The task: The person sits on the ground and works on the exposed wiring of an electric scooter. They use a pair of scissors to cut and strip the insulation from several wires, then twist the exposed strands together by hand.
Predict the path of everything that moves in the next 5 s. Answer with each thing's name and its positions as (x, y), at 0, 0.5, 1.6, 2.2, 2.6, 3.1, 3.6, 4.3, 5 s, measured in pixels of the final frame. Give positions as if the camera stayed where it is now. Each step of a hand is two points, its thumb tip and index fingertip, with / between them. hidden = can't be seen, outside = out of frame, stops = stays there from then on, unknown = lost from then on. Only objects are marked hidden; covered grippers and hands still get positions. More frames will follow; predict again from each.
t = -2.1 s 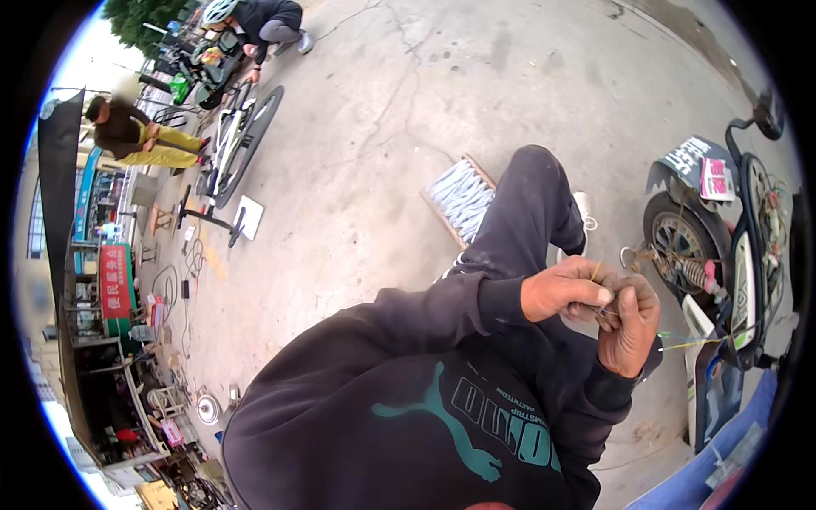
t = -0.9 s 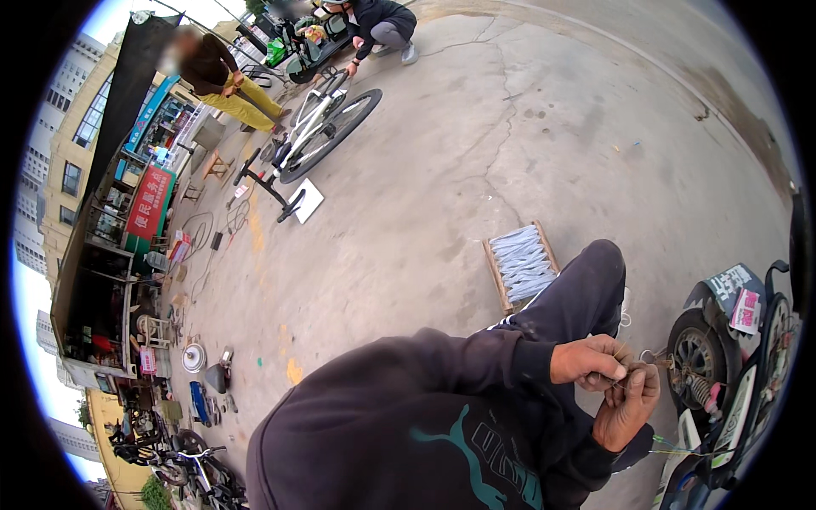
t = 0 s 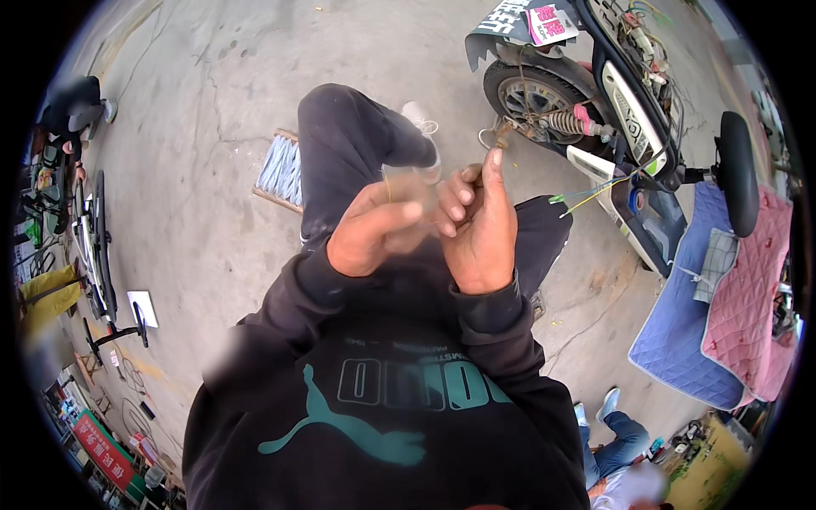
small bundle of yellow, green and blue wires: (405, 207) (386, 198) (414, 191) (416, 185) (415, 184) (418, 185) (420, 186) stops
left hand: (415, 202)/(409, 217) (401, 197)/(393, 213) (420, 185)/(415, 200) (421, 180)/(416, 198) (419, 179)/(411, 198) (422, 180)/(415, 198) (423, 184)/(416, 201) (423, 191)/(413, 205) (425, 191)/(417, 201)
right hand: (498, 157)/(464, 173) (489, 175)/(463, 145) (479, 169)/(471, 150) (478, 168)/(464, 164) (476, 168)/(462, 160) (476, 169)/(462, 161) (466, 173)/(457, 167) (461, 181)/(462, 179) (447, 192)/(447, 180)

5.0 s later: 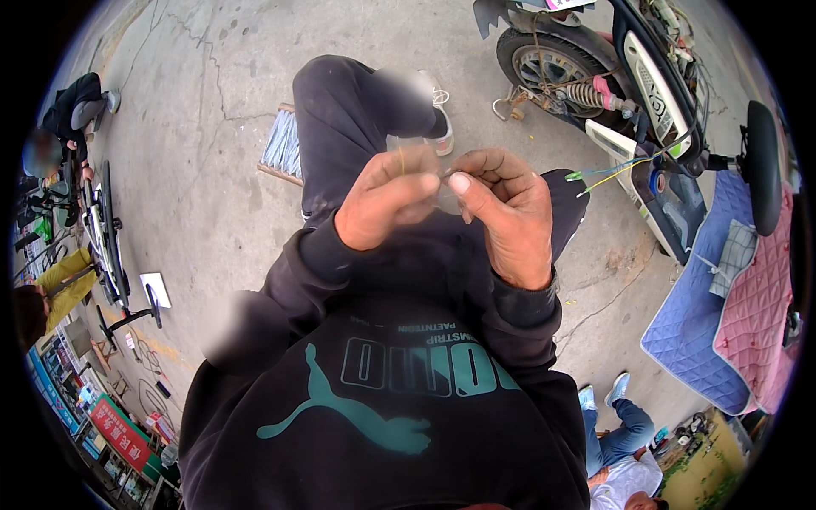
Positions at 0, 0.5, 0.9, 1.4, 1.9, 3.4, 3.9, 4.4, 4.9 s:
small bundle of yellow, green and blue wires: (431, 178) (439, 180) (455, 181) (456, 193) (456, 184) (397, 197) (442, 204) (454, 214) (458, 229)
left hand: (430, 180)/(422, 191) (437, 180)/(427, 182) (452, 182)/(451, 181) (450, 193)/(456, 178) (454, 197)/(458, 188) (415, 200)/(416, 199) (433, 180)/(449, 191) (436, 207)/(456, 215) (447, 217)/(442, 227)
right hand: (455, 182)/(456, 168) (468, 177)/(464, 165) (490, 174)/(478, 168) (469, 178)/(469, 176) (473, 178)/(478, 182) (495, 171)/(467, 148) (493, 168)/(481, 148) (483, 203)/(468, 176) (486, 216)/(487, 202)

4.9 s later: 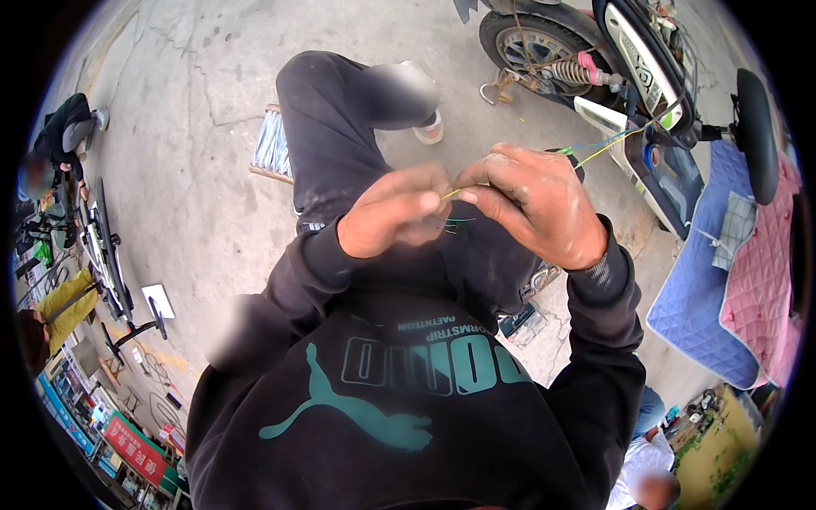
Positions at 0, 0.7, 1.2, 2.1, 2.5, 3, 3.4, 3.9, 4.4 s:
small bundle of yellow, green and blue wires: (446, 209) (449, 212) (451, 210) (454, 208) (444, 197) (448, 195) (447, 197) (448, 194) (435, 188)
left hand: (435, 198)/(431, 209) (433, 204)/(433, 212) (436, 202)/(441, 210) (444, 195)/(447, 203) (433, 190)/(431, 205) (439, 185)/(437, 200) (439, 186)/(437, 201) (440, 185)/(437, 197) (426, 179)/(426, 192)
right hand: (474, 194)/(474, 180) (469, 202)/(461, 186) (460, 193)/(485, 200) (460, 169)/(469, 184) (531, 130)/(508, 127) (495, 146)/(475, 131) (468, 165)/(452, 170) (499, 145)/(468, 144) (488, 154)/(472, 132)

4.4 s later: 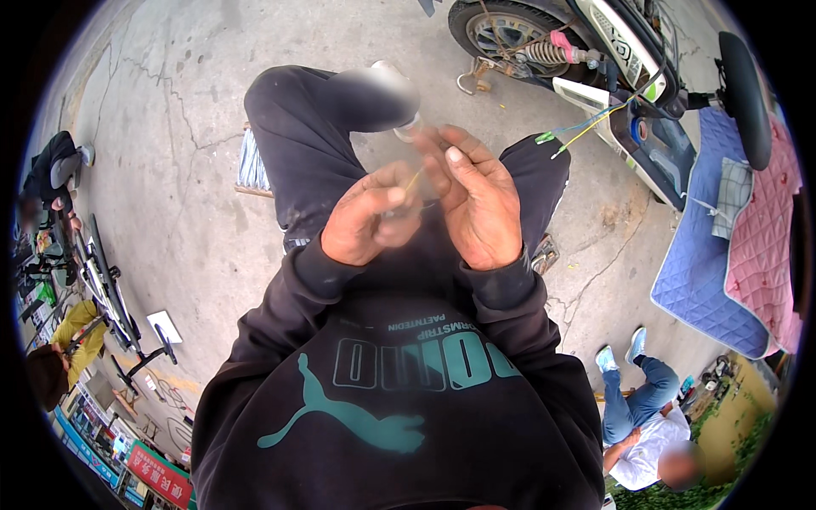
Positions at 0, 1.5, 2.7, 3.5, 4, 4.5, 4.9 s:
small bundle of yellow, green and blue wires: (409, 194) (422, 190) (423, 189) (423, 192) (432, 191) (439, 207) (406, 212)
left hand: (400, 187)/(401, 200) (411, 188)/(404, 198) (411, 186)/(404, 197) (410, 190)/(405, 197) (425, 189)/(427, 193) (431, 204)/(432, 207) (401, 207)/(400, 217)
right hand: (462, 152)/(444, 130) (459, 157)/(453, 151) (457, 154)/(452, 148) (456, 161)/(448, 153) (452, 173)/(451, 170) (449, 167)/(464, 180) (447, 157)/(447, 149)

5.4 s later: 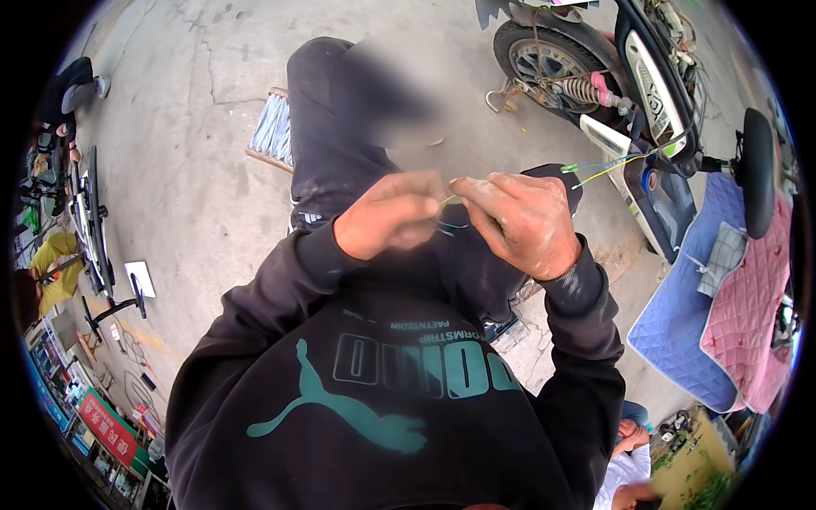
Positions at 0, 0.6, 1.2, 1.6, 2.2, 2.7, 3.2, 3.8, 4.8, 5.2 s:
small bundle of yellow, green and blue wires: (444, 212) (446, 228) (446, 237) (447, 235) (439, 218) (446, 215) (445, 214) (449, 226) (451, 236) (454, 241)
left hand: (434, 205)/(432, 210) (435, 218)/(430, 230) (436, 230)/(424, 238) (442, 227)/(430, 232) (429, 213)/(421, 227) (437, 208)/(428, 218) (435, 209)/(429, 218) (449, 218)/(448, 224) (453, 236)/(454, 237) (454, 237)/(454, 240)
right hand: (485, 201)/(469, 188) (490, 215)/(489, 205) (522, 201)/(509, 209) (470, 214)/(480, 221) (505, 173)/(482, 160) (474, 185)/(466, 191) (486, 174)/(471, 193) (480, 185)/(489, 218) (482, 197)/(504, 227) (483, 206)/(499, 232)

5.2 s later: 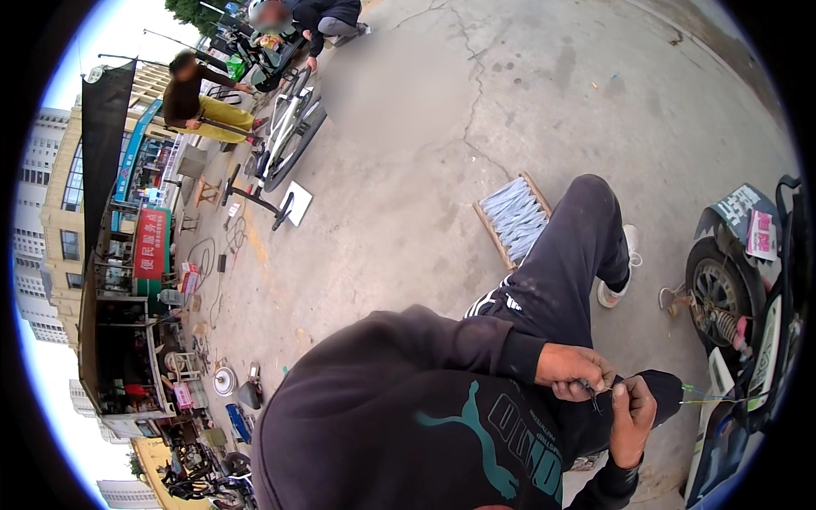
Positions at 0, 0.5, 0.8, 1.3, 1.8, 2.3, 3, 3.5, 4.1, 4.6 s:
small bundle of yellow, green and blue wires: (594, 391) (595, 393) (599, 379) (602, 379) (605, 382) (619, 385) (623, 378) (623, 378) (616, 384) (610, 389)
left hand: (598, 389)/(595, 391) (600, 387)/(593, 391) (601, 368)/(592, 376) (602, 369)/(593, 375) (604, 373)/(596, 375) (621, 376)/(613, 381) (622, 369)/(616, 372) (621, 368)/(618, 374) (617, 370)/(607, 376) (610, 375)/(612, 381)
right hand: (627, 380)/(621, 404) (642, 381)/(629, 411) (658, 361)/(640, 387) (625, 386)/(635, 361) (650, 393)/(656, 364) (655, 379)/(675, 349) (656, 375)/(676, 345) (654, 375)/(674, 345) (636, 380)/(639, 363) (626, 390)/(624, 376)

